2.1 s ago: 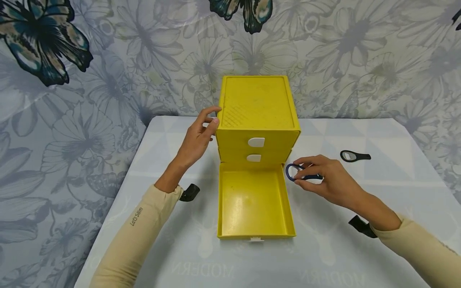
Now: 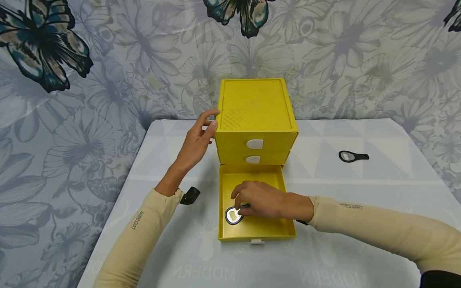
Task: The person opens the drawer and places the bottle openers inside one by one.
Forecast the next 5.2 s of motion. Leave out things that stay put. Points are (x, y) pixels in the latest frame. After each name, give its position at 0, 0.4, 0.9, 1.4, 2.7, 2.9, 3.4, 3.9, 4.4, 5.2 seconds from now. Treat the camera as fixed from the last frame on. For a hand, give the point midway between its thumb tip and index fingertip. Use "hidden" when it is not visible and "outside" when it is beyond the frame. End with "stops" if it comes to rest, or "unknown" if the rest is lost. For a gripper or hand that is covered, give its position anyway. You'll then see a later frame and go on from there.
black bottle opener: (353, 157) (353, 157) (353, 157) (353, 157) (353, 157) (353, 157) (352, 156) (351, 155) (349, 155) (339, 160)
right hand: (238, 216) (247, 209) (261, 195) (279, 182) (330, 148) (337, 148) (343, 155) (343, 159) (343, 159) (333, 163)

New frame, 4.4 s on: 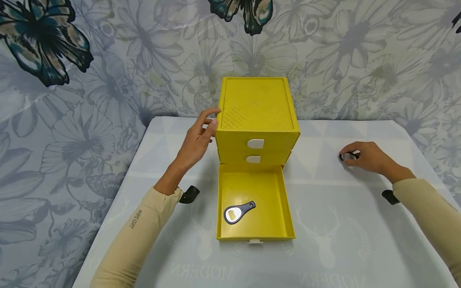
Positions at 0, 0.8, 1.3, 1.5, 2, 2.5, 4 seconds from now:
black bottle opener: (352, 156) (342, 161) (332, 165) (326, 166) (313, 172) (289, 180) (263, 187)
right hand: (344, 159) (335, 164) (323, 168) (318, 170) (304, 176) (279, 185) (254, 193)

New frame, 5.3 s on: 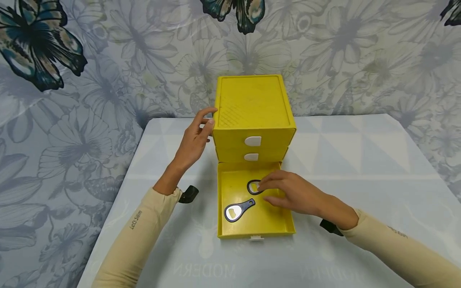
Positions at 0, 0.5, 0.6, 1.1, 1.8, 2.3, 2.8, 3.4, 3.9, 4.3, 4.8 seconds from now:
blue bottle opener: (239, 210) (239, 210) (239, 210) (239, 210) (239, 210) (239, 210) (241, 203) (239, 188) (238, 173) (236, 165) hidden
black bottle opener: (260, 186) (260, 186) (260, 186) (260, 186) (260, 186) (260, 186) (263, 179) (261, 168) hidden hidden hidden
yellow plastic drawer with white handle: (255, 200) (255, 200) (255, 200) (255, 200) (255, 200) (255, 199) (255, 194) (253, 181) (250, 173) (250, 169) (249, 165)
right hand: (262, 198) (275, 217) (276, 222) (270, 247) (264, 246) (261, 244) (261, 238) (259, 218) (256, 198) (255, 184) (254, 172)

